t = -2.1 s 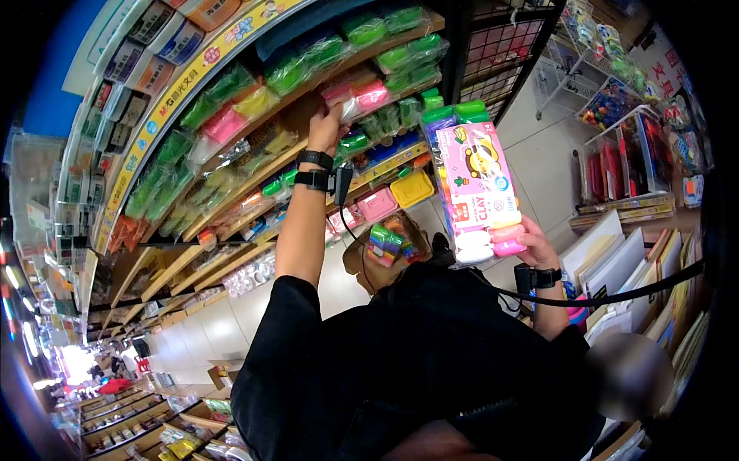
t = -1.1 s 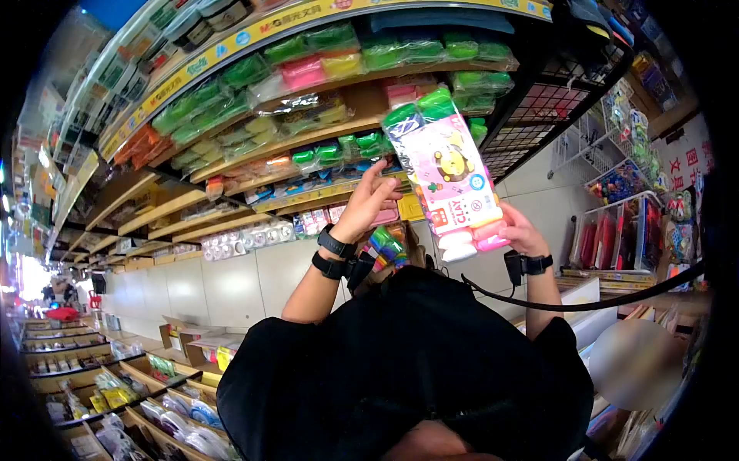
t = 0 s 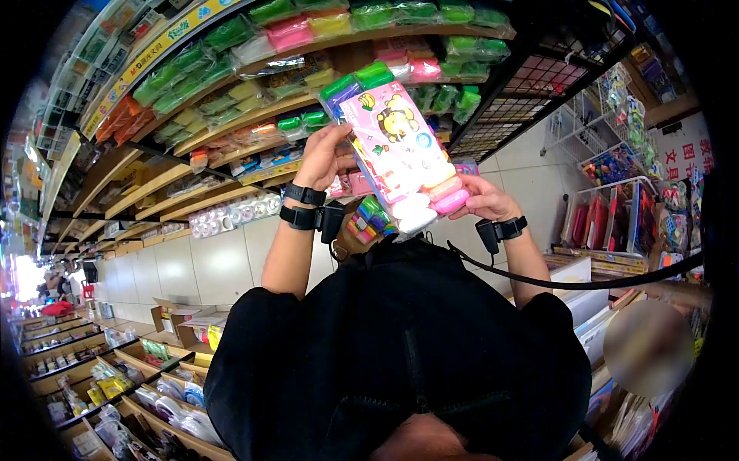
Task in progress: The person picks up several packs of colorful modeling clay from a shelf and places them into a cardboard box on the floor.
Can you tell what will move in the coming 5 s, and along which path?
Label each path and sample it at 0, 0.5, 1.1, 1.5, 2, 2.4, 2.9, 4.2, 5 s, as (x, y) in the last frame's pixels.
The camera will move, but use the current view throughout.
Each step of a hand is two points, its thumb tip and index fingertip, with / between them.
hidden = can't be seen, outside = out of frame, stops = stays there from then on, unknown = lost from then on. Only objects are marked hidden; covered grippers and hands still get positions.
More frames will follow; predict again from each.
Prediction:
clay pack with pink lion label: (393, 148) (395, 144) (395, 146) (396, 156) (393, 152) (397, 114) (413, 83) (413, 58) (411, 55)
left hand: (347, 121)/(356, 122) (352, 122)/(359, 123) (364, 121)/(366, 119) (373, 130)/(369, 121) (366, 127)/(367, 121) (349, 74)/(361, 80) (375, 46)/(380, 50) (402, 56)/(384, 36) (312, 249)/(315, 246)
right hand: (469, 197)/(442, 175) (459, 203)/(440, 179) (455, 211)/(436, 186) (464, 184)/(450, 165) (462, 177)/(450, 166) (476, 155)/(455, 143) (457, 113)/(449, 106) (424, 93)/(428, 86) (390, 211)/(394, 203)

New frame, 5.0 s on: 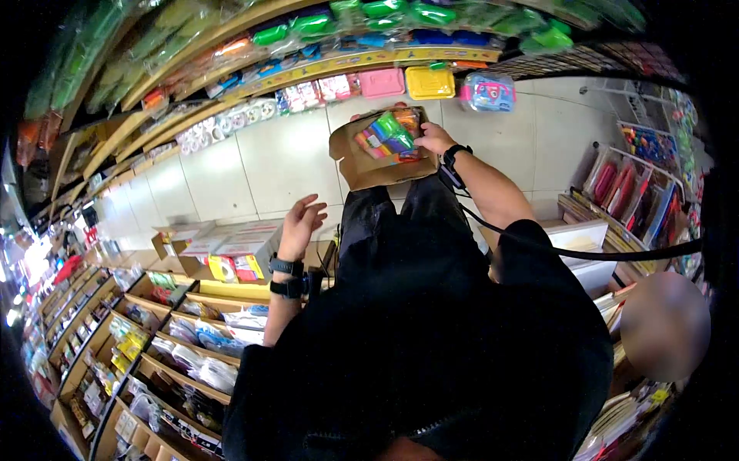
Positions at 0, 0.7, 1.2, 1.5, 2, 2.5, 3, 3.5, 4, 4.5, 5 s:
clay pack with green lion label: (387, 135) (380, 142) (371, 163) (360, 156) (252, 255) (254, 208) (235, 229) (224, 244) (305, 254) (323, 241) (407, 203)
left hand: (313, 203)/(316, 194) (303, 216)/(305, 207) (281, 167)/(287, 152) (305, 168)/(326, 150) (206, 196)/(245, 146) (206, 195)/(223, 157) (217, 200)/(230, 165) (220, 213)/(230, 169) (162, 219)/(217, 165) (219, 217)/(224, 170) (219, 102)/(260, 77)
right hand: (413, 140)/(418, 127) (386, 155)/(396, 135) (459, 189)/(457, 158) (469, 209)/(467, 172) (429, 244)/(406, 265) (450, 179)/(447, 152) (457, 168)/(426, 165) (414, 216)/(403, 171) (492, 217)/(481, 176) (481, 194)/(460, 159) (544, 186)/(527, 158)

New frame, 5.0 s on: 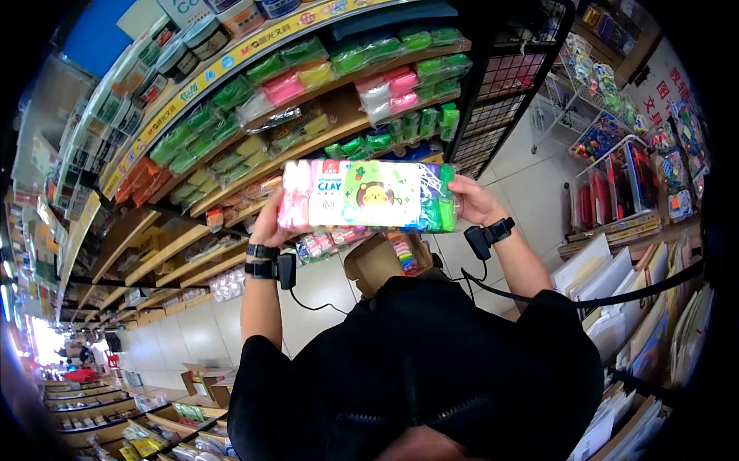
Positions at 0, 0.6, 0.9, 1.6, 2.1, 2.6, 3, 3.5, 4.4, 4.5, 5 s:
clay pack with green lion label: (368, 196) (366, 160) (350, 141) (290, 130) (298, 123) (304, 124) (302, 118) (298, 124) (294, 129) (299, 129) (292, 132)
left hand: (281, 185)/(298, 180) (290, 174)/(319, 170) (313, 183)/(318, 174) (274, 150)/(284, 145) (285, 139)/(288, 135) (283, 127)/(286, 134) (281, 121)/(278, 127) (279, 128)/(275, 133) (281, 133)/(286, 134) (280, 133)/(287, 135) (276, 166)/(288, 161)
right hand: (449, 180)/(435, 175) (433, 179)/(425, 169) (393, 158)/(389, 149) (319, 164)/(316, 161) (342, 154)/(342, 138) (323, 106)/(326, 104) (319, 99)/(319, 93) (314, 107)/(314, 99) (315, 103)/(322, 98) (330, 99)/(335, 108) (343, 108)/(336, 109)

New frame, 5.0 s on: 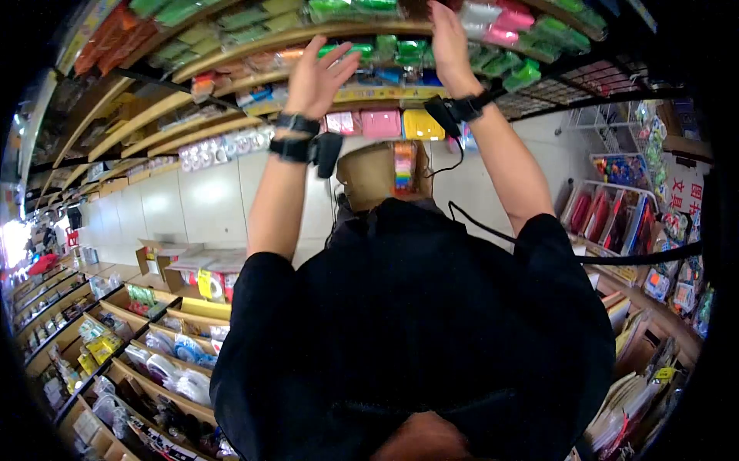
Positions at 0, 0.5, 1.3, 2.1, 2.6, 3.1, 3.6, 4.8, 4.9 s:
narrow clear clay pack with orange top: (404, 166) (403, 162) (401, 182) (488, 121) (476, 97) (454, 89) (448, 74) (432, 11) (435, 12)
left hand: (317, 38)/(330, 37) (301, 229)/(301, 227) (311, 252)/(308, 247) (414, 150)/(411, 123) (475, 113)/(480, 105) (447, 93)/(451, 88) (426, 63)/(461, 75) (432, 43)/(407, 15) (436, 47)/(413, 16)
right hand: (439, 6)/(425, 1) (412, 154)/(410, 142) (399, 178)/(402, 168) (510, 201)/(511, 179) (498, 195)/(503, 169) (652, 217)/(653, 196) (486, 160)/(476, 132) (451, 27)/(444, 27) (449, 31)/(450, 31)

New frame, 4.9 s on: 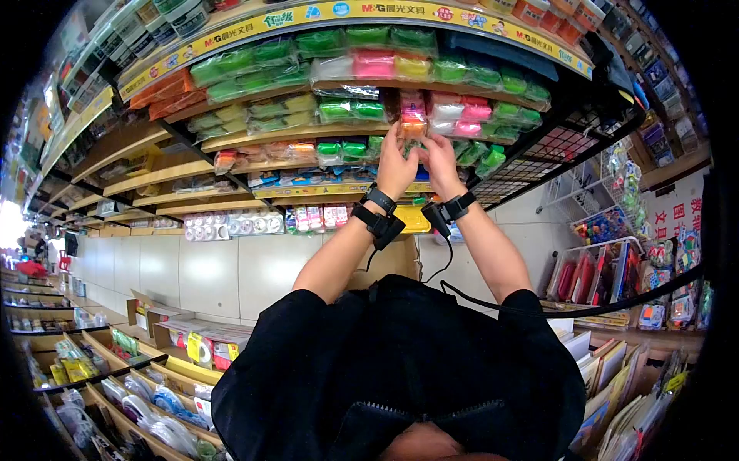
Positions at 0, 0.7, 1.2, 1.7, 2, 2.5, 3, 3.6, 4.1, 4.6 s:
left hand: (413, 145)/(396, 120) (391, 152)/(385, 138) (400, 139)/(401, 134) (342, 176)/(349, 172) (333, 165)/(340, 158) (337, 116)/(331, 122) (340, 96)/(350, 104) (333, 173)/(337, 169) (295, 314)/(303, 321) (313, 292)/(312, 285)
right hand: (423, 131)/(425, 130) (411, 114)/(406, 124) (425, 124)/(404, 135) (405, 121)/(402, 120) (404, 109)/(403, 109) (430, 133)/(427, 129) (475, 105)/(464, 115) (479, 137)/(467, 148) (488, 258)/(488, 267) (599, 227)/(591, 236)

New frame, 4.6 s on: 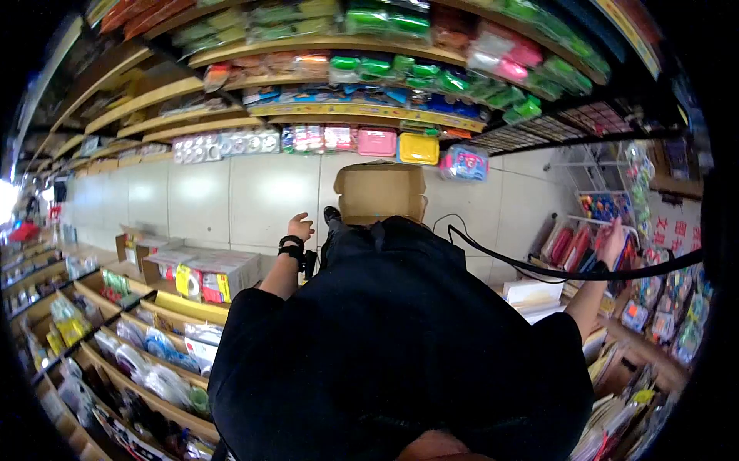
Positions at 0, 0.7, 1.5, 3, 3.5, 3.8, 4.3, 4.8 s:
multicolor clay pack with green end: (522, 109) (522, 109) (522, 109) (522, 109) (528, 105) (530, 105) (528, 108) (529, 125)
left hand: (310, 220)/(308, 213) (328, 232)/(328, 239) (344, 248)/(344, 251) (378, 261)/(368, 258) (347, 266)/(342, 264) (343, 250)/(342, 248) (346, 253)/(345, 252) (346, 247)/(347, 247)
right hand: (618, 216)/(609, 222) (522, 226)/(520, 234) (496, 213)/(497, 225) (522, 120)/(529, 116) (520, 101)/(536, 104) (523, 104)/(534, 108) (524, 107)/(534, 112) (522, 137)/(532, 140)

